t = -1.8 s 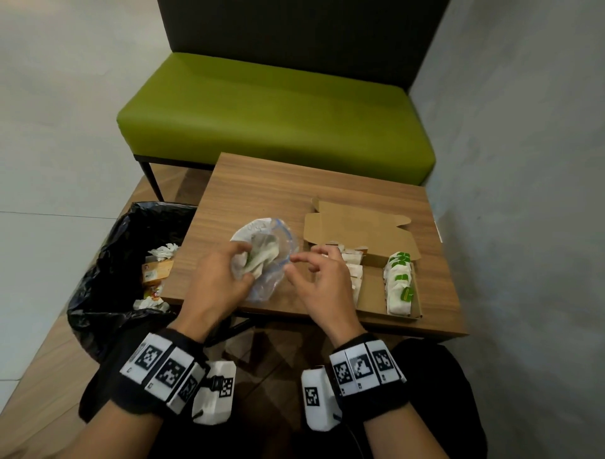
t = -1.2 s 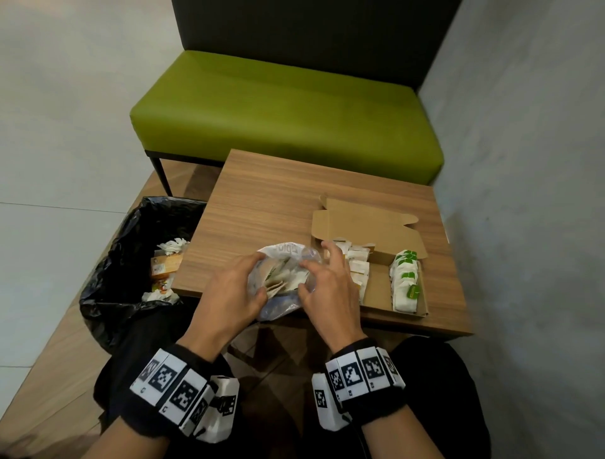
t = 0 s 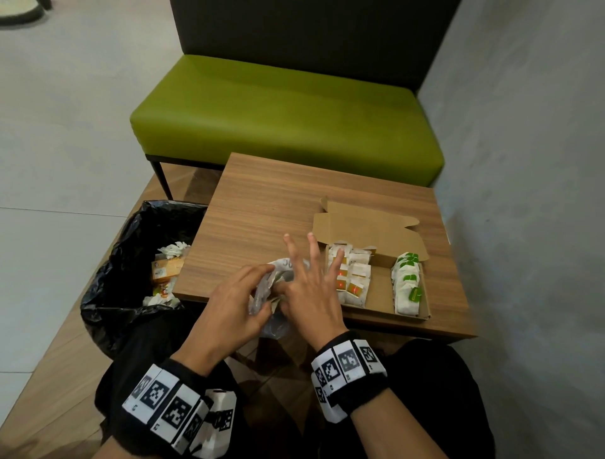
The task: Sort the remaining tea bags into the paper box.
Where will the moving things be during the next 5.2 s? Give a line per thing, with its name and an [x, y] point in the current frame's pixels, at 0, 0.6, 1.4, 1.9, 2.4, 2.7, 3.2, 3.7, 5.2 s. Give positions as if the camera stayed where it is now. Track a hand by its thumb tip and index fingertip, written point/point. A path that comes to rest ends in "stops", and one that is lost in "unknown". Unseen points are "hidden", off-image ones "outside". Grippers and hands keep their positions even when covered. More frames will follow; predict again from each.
clear plastic zip bag: [271, 295] [265, 242] [273, 249] stops
tea bag with orange tag: hidden [288, 260] [308, 268] [324, 276] [327, 273] [326, 282] [333, 299] [353, 288] [360, 290]
left hand: [272, 304]/[274, 264] [259, 256]/[245, 224] [297, 264]/[302, 256] [315, 280]/[323, 266] [311, 269]/[316, 266] [316, 267]/[324, 270] [320, 288]/[334, 286] [328, 290]/[334, 275] [333, 309]/[333, 283]
right hand: [284, 304]/[284, 302] [306, 257]/[308, 255] [330, 270]/[324, 255] [326, 282]/[331, 273] [333, 283]/[334, 274] [328, 290]/[332, 284] [331, 301]/[330, 287] [353, 287]/[354, 281] [348, 301]/[365, 278]

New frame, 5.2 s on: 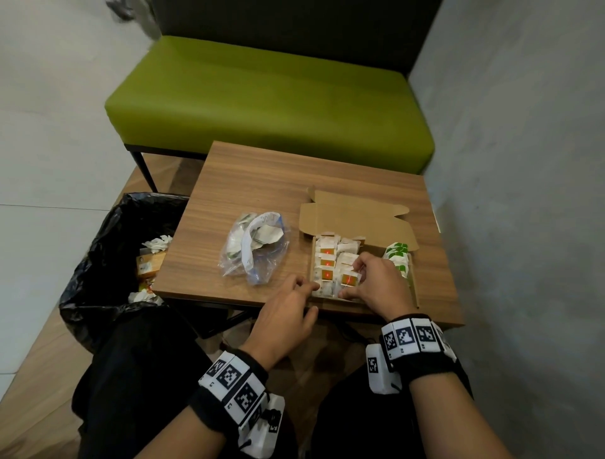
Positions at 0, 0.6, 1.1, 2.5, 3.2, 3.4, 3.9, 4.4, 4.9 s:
clear plastic zip bag: [254, 246] [254, 246] [254, 246] [269, 298] [291, 323] [294, 325] [293, 316] [269, 259] [284, 258]
plain white tea bag: hidden hidden hidden hidden hidden hidden [295, 307] [289, 275] [363, 257]
left hand: [320, 303]/[320, 276] [319, 304]/[320, 275] [318, 304]/[320, 275] [251, 304]/[256, 263] [279, 328]/[284, 282] [282, 330]/[284, 283] [282, 320]/[277, 274] [264, 274]/[252, 238] [284, 277]/[278, 247]
right hand: [336, 294]/[353, 270] [361, 283]/[357, 281] [353, 283]/[353, 283] [288, 304]/[290, 288] [297, 310]/[298, 295] [303, 314]/[300, 302] [315, 317]/[307, 308] [295, 272]/[291, 258] [373, 253]/[369, 244]

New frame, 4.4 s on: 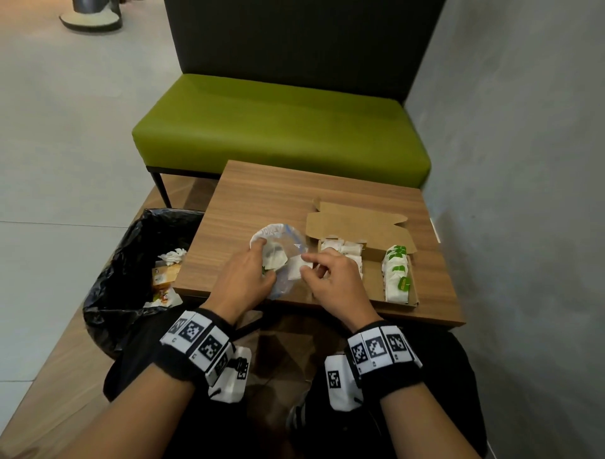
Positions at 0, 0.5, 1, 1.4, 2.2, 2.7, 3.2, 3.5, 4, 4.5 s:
clear plastic zip bag: [279, 256] [292, 257] [292, 257] [288, 260] [280, 276] [275, 307] [292, 341] [284, 325] [302, 338] [303, 373]
plain white tea bag: [297, 268] [364, 255] [375, 259] stops
left hand: [274, 269]/[264, 238] [292, 273]/[287, 246] [293, 269]/[292, 248] [283, 269]/[281, 246] [271, 276]/[270, 257] [258, 263]/[270, 282] [301, 298]/[297, 301] [273, 277]/[262, 306] [267, 290]/[282, 324] [302, 317]/[294, 340]
right hand: [302, 265]/[299, 254] [372, 251]/[369, 244] [382, 249]/[374, 248] [384, 246]/[381, 242] [293, 267]/[288, 253] [303, 282]/[296, 287] [309, 297]/[291, 305] [297, 307]/[308, 299] [331, 316]/[322, 327] [322, 323]/[313, 334]

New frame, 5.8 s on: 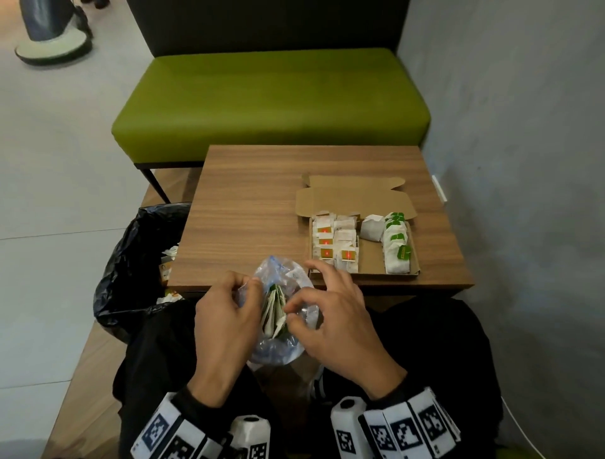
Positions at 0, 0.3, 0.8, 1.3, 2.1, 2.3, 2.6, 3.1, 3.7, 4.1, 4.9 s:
clear plastic zip bag: [279, 310] [279, 298] [271, 283] [273, 274] [266, 229] [275, 232] [277, 227] [271, 223] stops
tea bag with green tag: hidden hidden hidden [268, 272] [305, 219] [306, 224] [307, 226] [312, 230] [316, 232] [321, 234] [392, 218]
tea bag with green tag: hidden hidden hidden hidden [294, 226] [295, 230] [295, 226] [291, 224] [292, 222] [281, 221] [294, 232]
left hand: [257, 276]/[259, 290] [249, 275]/[254, 286] [242, 269]/[244, 278] [242, 256]/[242, 267] [240, 202]/[234, 207] [262, 209]/[248, 205] [275, 214]/[266, 199] [300, 232]/[303, 225] [305, 227]/[308, 224] [292, 221]/[297, 226] [304, 232]/[307, 240]
right hand: [284, 318]/[283, 315] [260, 309]/[284, 294] [251, 290]/[263, 291] [264, 281]/[270, 287] [304, 223]/[300, 223] [304, 227]/[301, 228] [305, 229]/[302, 234] [311, 232]/[315, 218] [318, 234]/[322, 220] [323, 235]/[326, 228] [393, 219]/[401, 211]

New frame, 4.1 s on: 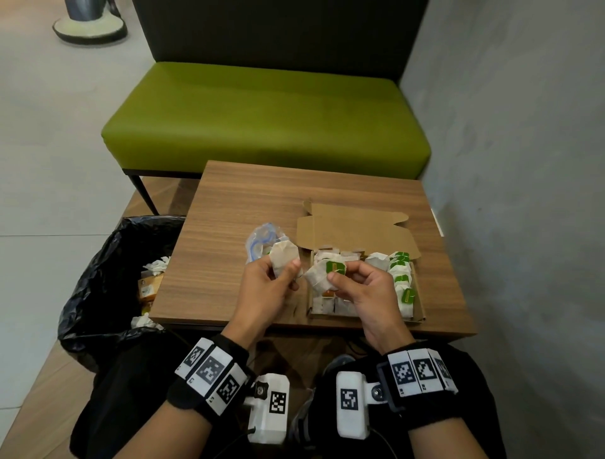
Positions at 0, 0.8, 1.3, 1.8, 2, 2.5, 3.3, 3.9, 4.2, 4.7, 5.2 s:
tea bag with green tag: [326, 274] [399, 260] [374, 273] [375, 272] [376, 273] [374, 266] stops
tea bag with green tag: [285, 257] [298, 272] [299, 271] [302, 273] [304, 274] [305, 276] [316, 342] [323, 363] [332, 363] [371, 300] [377, 281]
left hand: [296, 259]/[301, 264] [309, 273]/[312, 282] [310, 275]/[313, 283] [305, 275]/[313, 280] [307, 276]/[316, 272] [308, 268]/[320, 270] [323, 336]/[317, 324] [333, 350]/[324, 346] [331, 342]/[333, 344] [338, 318]/[337, 296] [338, 321]/[336, 300]
right hand: [329, 276]/[332, 268] [400, 261]/[409, 253] [379, 277]/[376, 271] [392, 263]/[388, 255] [388, 270]/[388, 265] [289, 332]/[292, 310] [323, 303]/[322, 282] [332, 342]/[327, 339] [342, 338]/[329, 335] [373, 297]/[370, 291] [383, 278]/[383, 279]

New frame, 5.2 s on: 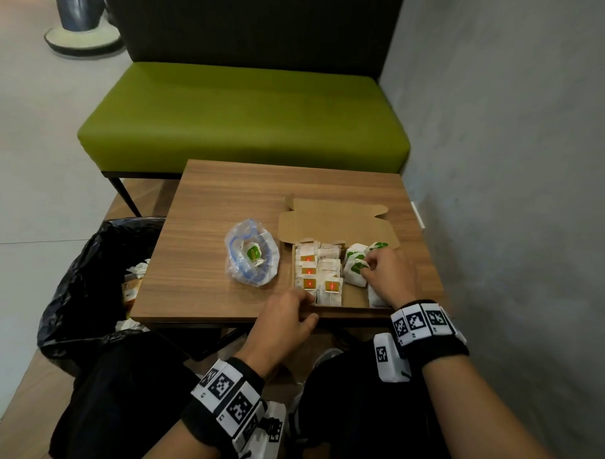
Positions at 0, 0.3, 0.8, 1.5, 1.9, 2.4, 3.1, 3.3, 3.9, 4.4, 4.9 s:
clear plastic zip bag: [251, 253] [251, 253] [251, 253] [251, 253] [256, 257] [240, 273] [235, 274] [233, 267] [228, 262] stops
tea bag with green tag: hidden hidden hidden hidden hidden [237, 279] [238, 277] [239, 265] [281, 281] [291, 269] [312, 268]
left hand: [319, 311]/[317, 291] [318, 311]/[316, 293] [317, 310]/[317, 292] [296, 280]/[297, 270] [243, 254]/[235, 239] [223, 278]/[227, 257] [225, 282]/[226, 260] [222, 270]/[219, 251] [282, 277]/[287, 269] [288, 264]/[295, 262] [301, 267]/[312, 274]
right hand: [363, 268]/[363, 269] [365, 267]/[367, 262] [357, 286]/[353, 277] [360, 278]/[362, 282] [284, 261]/[279, 259] [243, 289]/[237, 267] [241, 277]/[246, 276] [252, 257]/[251, 256] [284, 276]/[281, 273] [301, 271]/[303, 260] [310, 270]/[310, 272]

